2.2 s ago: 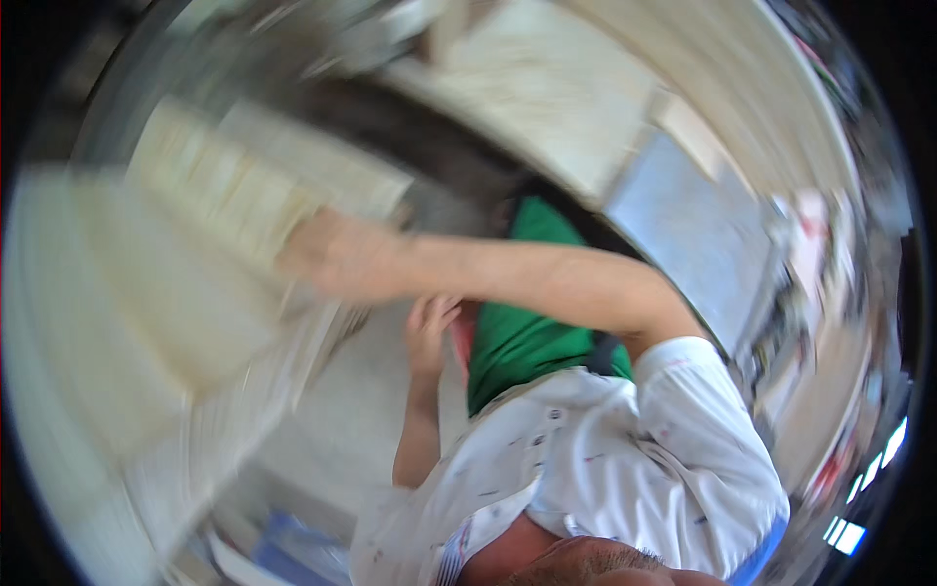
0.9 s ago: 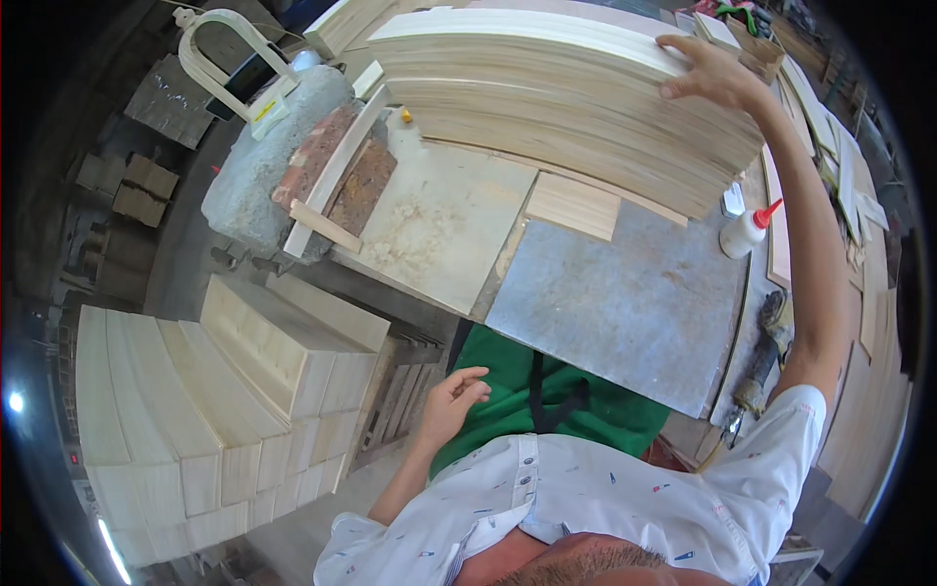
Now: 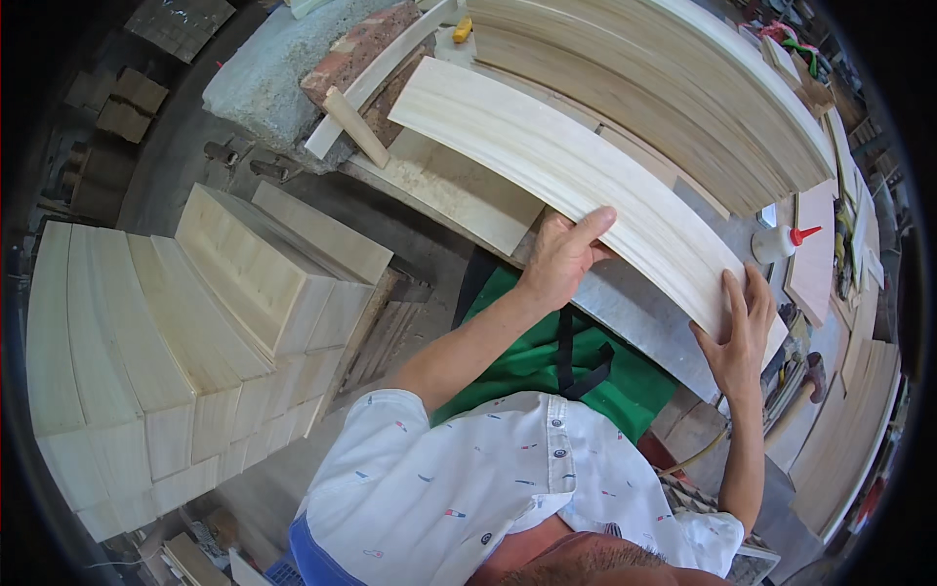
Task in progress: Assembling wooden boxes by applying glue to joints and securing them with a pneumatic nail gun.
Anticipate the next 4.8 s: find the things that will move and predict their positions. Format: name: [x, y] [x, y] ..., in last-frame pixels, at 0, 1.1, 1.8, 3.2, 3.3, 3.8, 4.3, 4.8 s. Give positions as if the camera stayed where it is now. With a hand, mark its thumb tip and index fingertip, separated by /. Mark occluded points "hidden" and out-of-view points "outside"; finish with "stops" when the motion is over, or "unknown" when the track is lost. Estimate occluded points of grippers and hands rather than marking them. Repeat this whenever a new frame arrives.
long pale wooden board: [600, 183] [617, 212] [579, 147] [742, 160] [731, 155] [685, 135] [727, 158] [705, 185]
small wooden end panel: [641, 154] [641, 154] [641, 154] [641, 154] [652, 164] [704, 221] [750, 290] [726, 289]
left hand: [608, 210]/[623, 197] [563, 200]/[567, 193] [576, 172]/[577, 170] [719, 200]/[748, 129] [711, 192]/[747, 135] [703, 209]/[731, 143] [715, 196]/[743, 134] [696, 237]/[716, 156]
right hand: [706, 328]/[731, 269] [753, 317]/[739, 305] [711, 335]/[738, 260] [724, 218]/[737, 202] [672, 203]/[694, 175] [663, 203]/[675, 171] [730, 324]/[768, 268] [719, 306]/[756, 249]

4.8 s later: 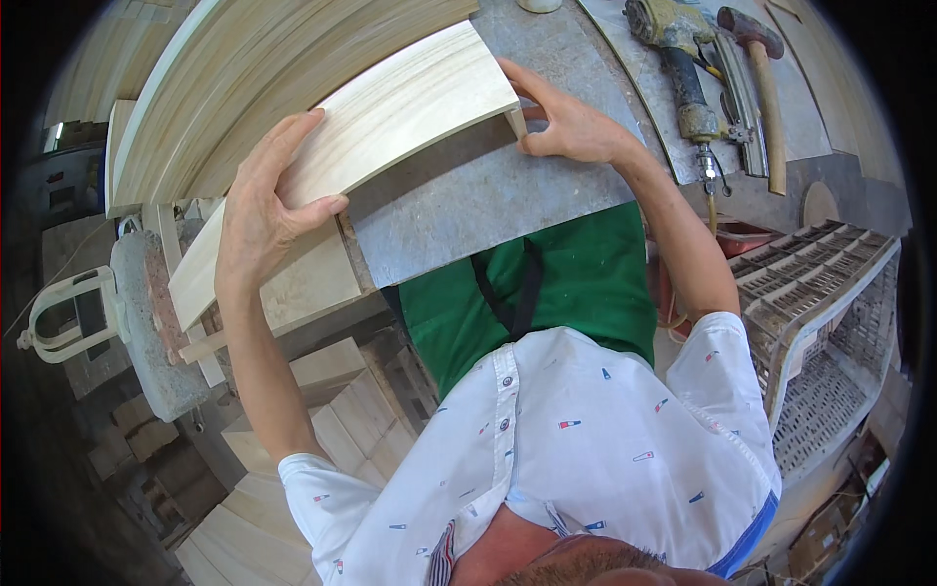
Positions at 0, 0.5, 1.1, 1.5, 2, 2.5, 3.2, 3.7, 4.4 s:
long pale wooden board: [322, 161] [324, 160] [325, 159] [323, 146] [324, 145] [310, 160] [311, 166] [299, 172] [298, 174]
pneumatic nail gun: [685, 66] [685, 66] [685, 66] [685, 66] [685, 66] [685, 66] [688, 63] [736, 54] [637, 29]
left hand: [360, 207]/[314, 115] [361, 209]/[318, 118] [365, 214]/[318, 114] [507, 143]/[506, 48] [499, 123]/[501, 67] [500, 118]/[496, 63] [513, 118]/[501, 63] [513, 110]/[508, 58] [514, 114]/[513, 59]
right hand: [523, 145]/[490, 58] [521, 145]/[487, 57] [517, 144]/[486, 59] [519, 146]/[488, 60] [514, 145]/[486, 61] [532, 129]/[507, 52] [716, 62]/[748, 39] [730, 55]/[734, 50] [665, 50]/[684, 17]

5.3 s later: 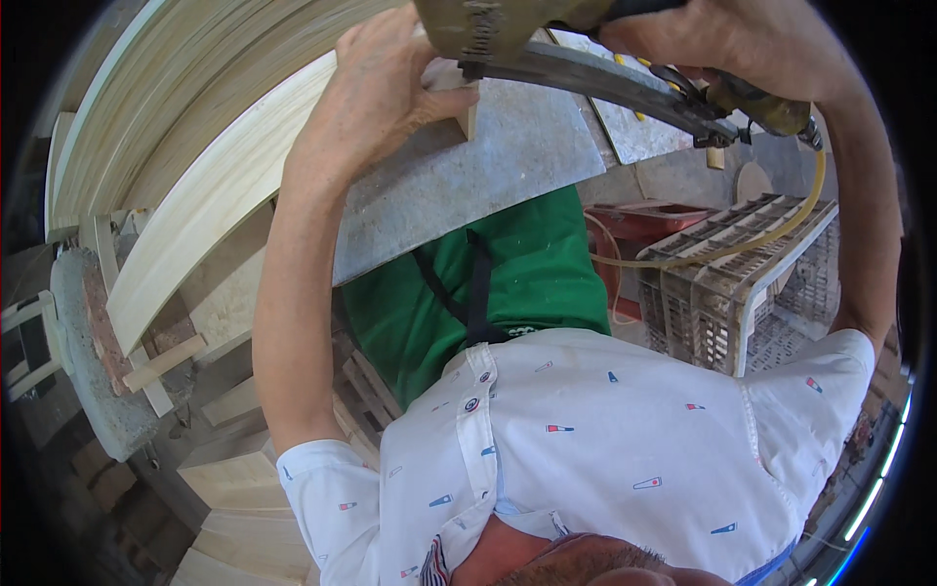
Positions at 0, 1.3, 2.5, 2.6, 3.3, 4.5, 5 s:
long pale wooden board: [256, 154] [298, 130] [302, 131] [302, 130] [293, 149] [243, 178] [241, 178]
small wooden end panel: [467, 123] [458, 79] [456, 77] [456, 77] [450, 87] [471, 119] [471, 118]
pneumatic nail gun: [593, 29] [585, 66] [585, 64] [586, 63] [614, 32] outside outside
left hand: [469, 100]/[466, 49] [401, 33]/[389, 33] [403, 33]/[395, 33] [403, 33]/[394, 33] [398, 38]/[396, 41] [424, 40]/[393, 48] [429, 37]/[398, 52]
right hand: [609, 11]/outside [588, 97]/[596, 93] [585, 95]/[595, 85] [585, 94]/[594, 83] [596, 75]/[599, 60] outside outside

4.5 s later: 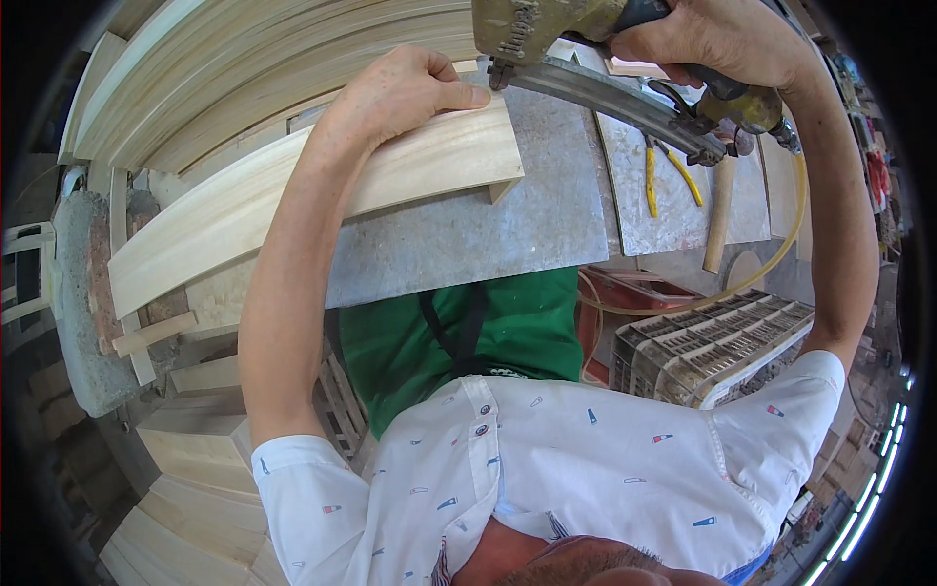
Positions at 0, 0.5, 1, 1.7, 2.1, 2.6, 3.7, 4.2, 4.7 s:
long pale wooden board: [278, 190] [276, 189] [270, 192] [268, 199] [238, 210] [202, 274] [290, 140] [342, 156] [338, 163]
small wooden end panel: [502, 189] [502, 187] [501, 187] [483, 197] [446, 217] [391, 279] [168, 317] [143, 312] hidden
small wooden end panel: hidden hidden hidden hidden hidden [334, 135] [531, 185] [562, 185] [527, 209]
pneumatic nail gun: [608, 44] [626, 74] [625, 83] [704, 115] [633, 127] [636, 173] stops
left hand: [482, 106]/[449, 98] [487, 103]/[453, 105] [486, 101]/[454, 105] [352, 254]/[345, 237] [208, 248]/[223, 229] [90, 299]/[85, 268] [264, 66]/[281, 79] [244, 134]/[233, 165] [256, 134]/[234, 175]
right hand: [627, 49]/[634, 38] [652, 93]/[669, 81] [654, 102]/[667, 87] [703, 124]/[709, 108] [638, 142]/[652, 106] [527, 132]/[534, 85] [545, 226]/[545, 140] [564, 235]/[561, 137] [519, 213]/[520, 123]

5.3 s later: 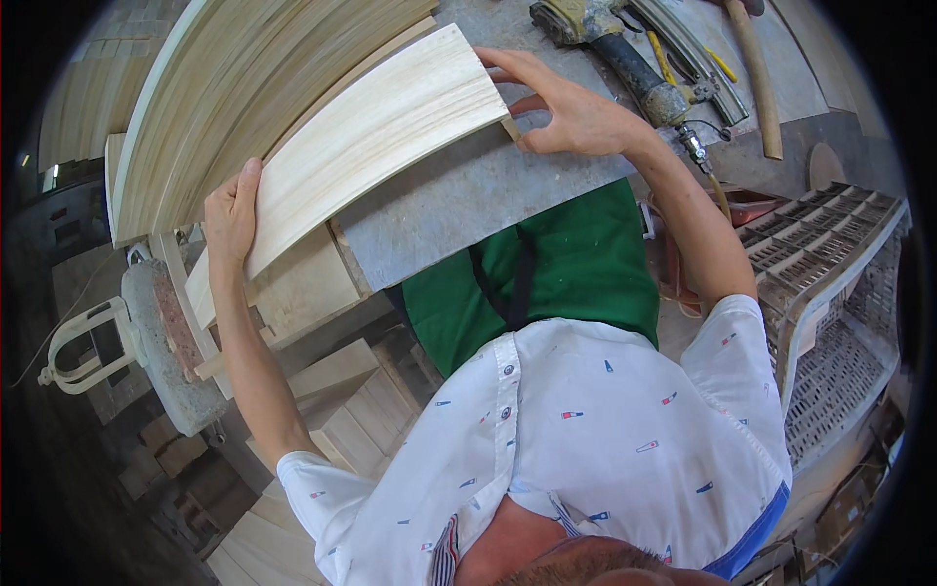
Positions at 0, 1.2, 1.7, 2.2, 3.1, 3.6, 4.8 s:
long pale wooden board: [334, 154] [306, 168] [304, 175] [293, 192] [294, 190] [295, 195] [287, 178]
small wooden end panel: [509, 127] [514, 129] [514, 132] [504, 146] [478, 165] [477, 165] [511, 124]
pneumatic nail gun: [622, 56] [622, 56] [622, 56] [622, 56] outside [625, 15] [624, 6]
left hand: [254, 159]/[256, 196] [496, 132]/[488, 46] [495, 126]/[483, 55] [507, 128]/[509, 76] [504, 112]/[505, 63] [504, 118]/[475, 28] [464, 69]/[454, 17]
right hand: [526, 136]/[477, 49] [522, 139]/[479, 51] [523, 139]/[479, 52] [594, 39]/outside outside [664, 49]/[674, 2] [655, 30]/[661, 7]

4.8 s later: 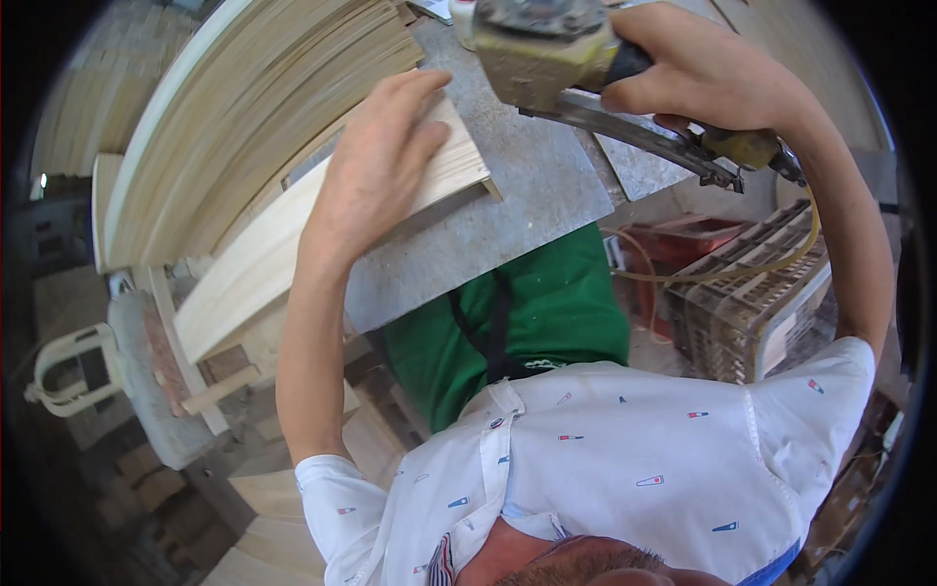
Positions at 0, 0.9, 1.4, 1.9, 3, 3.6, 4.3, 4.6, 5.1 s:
long pale wooden board: [290, 227] [347, 201] [347, 201] [338, 210] [281, 241] [276, 248] [274, 249] [263, 261] [287, 233]
small wooden end panel: [220, 347] hidden hidden hidden [200, 355] [205, 364] [201, 376] [197, 383] [190, 388]
small wooden end panel: [492, 188] [486, 148] [482, 148] [476, 148] [493, 187] [493, 187] [489, 185] [463, 211] [472, 199]
pneumatic nail gun: [593, 76] [562, 121] [564, 122] [574, 118] [416, 50] [461, 76] [567, 41] [616, 39] [577, 97]
left hand: [450, 131]/[442, 80] [421, 108]/[413, 110] [421, 108]/[415, 107] [428, 108]/[420, 108] [446, 108]/[423, 116] [446, 102]/[429, 114] [442, 103]/[422, 104] [340, 234]/[330, 211] [271, 299]/[286, 276]
right hand: [620, 94]/[627, 67] [597, 141]/[604, 130] [598, 150]/[599, 126] [597, 131]/[601, 111] [485, 12]/outside [550, 45]/[578, 20] [599, 43]/[596, 10] [620, 48]/[622, 31] [594, 125]/[587, 74]

